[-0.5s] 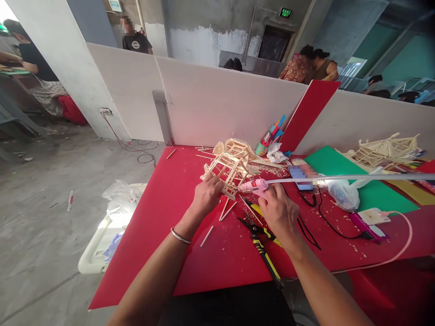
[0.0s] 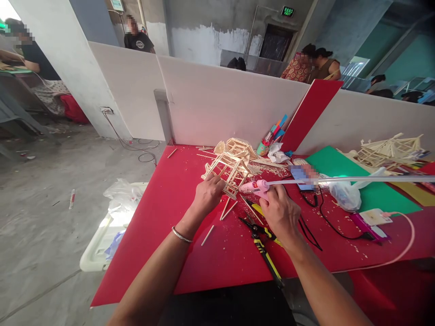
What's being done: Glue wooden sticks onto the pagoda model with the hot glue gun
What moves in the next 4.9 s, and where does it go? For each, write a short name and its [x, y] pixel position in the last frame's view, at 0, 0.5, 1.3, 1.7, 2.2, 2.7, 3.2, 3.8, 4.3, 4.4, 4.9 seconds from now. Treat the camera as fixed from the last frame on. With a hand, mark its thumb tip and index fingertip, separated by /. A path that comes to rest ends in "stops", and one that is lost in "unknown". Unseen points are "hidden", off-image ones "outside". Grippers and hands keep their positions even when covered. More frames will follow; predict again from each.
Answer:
wooden stick pagoda model: [229, 167] [229, 166] [229, 167] [230, 166] [229, 166] [230, 166] [230, 166] [229, 167] [225, 168] [225, 167] [209, 161]
pink hot glue gun: [258, 187] [257, 186] [256, 187] [258, 191] [261, 187] [261, 186] [260, 186] [261, 185] [257, 191] [257, 191] [264, 177]
left hand: [221, 186]/[220, 192] [224, 186]/[221, 191] [224, 186]/[220, 191] [224, 186]/[220, 191] [224, 187]/[221, 192] [224, 187]/[220, 192] [224, 187]/[221, 192] [223, 187]/[220, 192] [213, 192]/[216, 196] [212, 192]/[215, 198] [220, 191]/[218, 188]
right hand: [266, 194]/[266, 191] [266, 192]/[265, 190] [264, 192]/[264, 189] [265, 195]/[266, 192] [269, 193]/[270, 191] [269, 193]/[269, 191] [268, 193]/[268, 187] [267, 194]/[267, 192] [257, 201]/[261, 198] [256, 201]/[261, 199] [259, 188]/[266, 190]

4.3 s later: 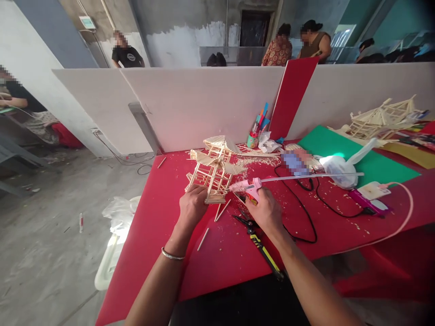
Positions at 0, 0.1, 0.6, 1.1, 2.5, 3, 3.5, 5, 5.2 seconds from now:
wooden stick pagoda model: [213, 169] [213, 169] [193, 167] [181, 172] [182, 173] [182, 173] [182, 174] [156, 172] [156, 172]
pink hot glue gun: [249, 187] [249, 187] [249, 174] [233, 168] [227, 168] [222, 166] [231, 168] [237, 190] [235, 193]
left hand: [205, 196]/[208, 200] [204, 196]/[208, 201] [209, 194]/[207, 192] [204, 198]/[200, 196] [205, 199]/[200, 197] [205, 199]/[202, 198] [204, 199]/[201, 197] [190, 210]/[187, 211] [190, 209]/[187, 210]
right hand: [250, 197]/[254, 193] [249, 197]/[254, 194] [245, 186]/[253, 186] [238, 181]/[241, 166] [238, 179]/[237, 172] [235, 177]/[233, 166] [241, 180]/[238, 169] [245, 198]/[241, 183] [245, 199]/[241, 188]

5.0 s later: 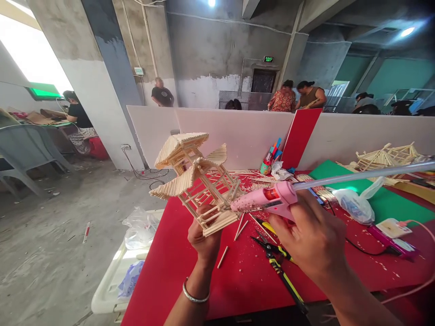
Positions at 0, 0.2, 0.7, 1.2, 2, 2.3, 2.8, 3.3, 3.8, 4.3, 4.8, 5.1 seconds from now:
wooden stick pagoda model: [199, 181] [199, 181] [202, 182] [204, 183] [206, 183] [206, 182] [218, 182] [221, 182] [226, 182] [229, 190] stops
left hand: [222, 217]/[221, 217] [222, 216]/[221, 216] [222, 216]/[222, 214] [224, 216]/[223, 214] [226, 213]/[226, 213] [225, 209]/[226, 213] [226, 210]/[226, 220] [225, 212]/[224, 218] [235, 211]/[227, 220] [237, 216]/[232, 212] stops
right hand: [276, 206]/[275, 192] [276, 207]/[276, 196] [276, 204]/[278, 199] [271, 202]/[273, 195] [275, 204]/[277, 197] [272, 204]/[273, 197] [276, 201]/[272, 189] [278, 199]/[272, 189] [281, 199]/[277, 189] [283, 199]/[283, 193] stops

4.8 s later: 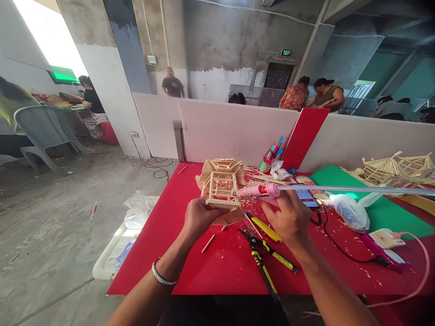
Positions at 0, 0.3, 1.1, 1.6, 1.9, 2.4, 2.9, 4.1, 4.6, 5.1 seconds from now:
wooden stick pagoda model: [222, 185] [221, 185] [221, 182] [218, 178] [216, 178] [214, 177] [214, 177] [215, 181] [221, 197] [232, 198]
pink hot glue gun: [263, 191] [264, 193] [249, 184] [239, 183] [235, 183] [232, 183] [230, 182] [223, 180] [228, 173] [243, 176]
right hand: [267, 196]/[270, 191] [269, 198]/[270, 192] [257, 194]/[253, 183] [250, 191]/[246, 181] [247, 191]/[242, 181] [243, 189]/[238, 180] [243, 188]/[237, 180] [240, 185]/[232, 177] [246, 180]/[237, 170] [260, 186]/[253, 172]

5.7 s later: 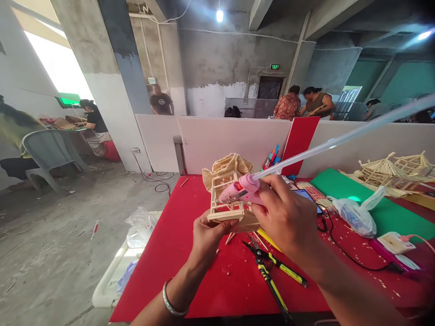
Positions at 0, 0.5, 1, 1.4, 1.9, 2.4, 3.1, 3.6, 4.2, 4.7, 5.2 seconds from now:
wooden stick pagoda model: [230, 190] [204, 163] [190, 156] [186, 155] [186, 156] [187, 157] [187, 158] [197, 165] [213, 177] stops
pink hot glue gun: [243, 188] [259, 197] [257, 199] [253, 198] [250, 197] [251, 197] [248, 199] [247, 185] [243, 182] stops
left hand: [239, 222]/[231, 213] [225, 204]/[222, 203] [217, 200]/[215, 202] [216, 199]/[215, 201] [215, 199]/[214, 204] [215, 197]/[214, 201] [212, 196]/[212, 196] [218, 192]/[213, 202] [227, 201]/[223, 195] stops
right hand: [261, 195]/[252, 184] [268, 202]/[265, 193] [266, 203]/[264, 191] [263, 202]/[260, 192] [261, 201]/[260, 193] [258, 203]/[260, 192] [255, 202]/[256, 192] [259, 193]/[257, 183] [256, 190]/[250, 179] stops

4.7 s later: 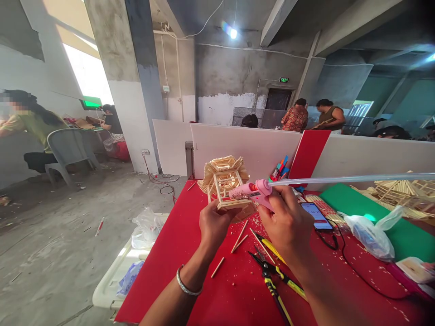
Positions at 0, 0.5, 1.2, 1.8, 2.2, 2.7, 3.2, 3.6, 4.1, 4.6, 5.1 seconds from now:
wooden stick pagoda model: [224, 185] [225, 185] [226, 187] [227, 187] [229, 186] [215, 177] stops
pink hot glue gun: [255, 190] [255, 190] [254, 191] [255, 191] [257, 191] [264, 195] [266, 192] [262, 194] [261, 195] [260, 196] [271, 192]
left hand: [239, 208]/[234, 203] [239, 208]/[234, 203] [240, 210]/[235, 206] [241, 214]/[237, 205] [241, 214]/[237, 206] [230, 208]/[227, 213] [223, 211]/[225, 221] [216, 214]/[223, 220] stops
right hand: [268, 199]/[262, 188] [271, 199]/[263, 188] [265, 198]/[261, 188] [267, 199]/[262, 189] [269, 201]/[265, 189] [275, 208]/[271, 193] [273, 205]/[271, 193] [272, 205]/[265, 189] [272, 206]/[266, 193] [270, 206]/[264, 193] [278, 203]/[277, 195]

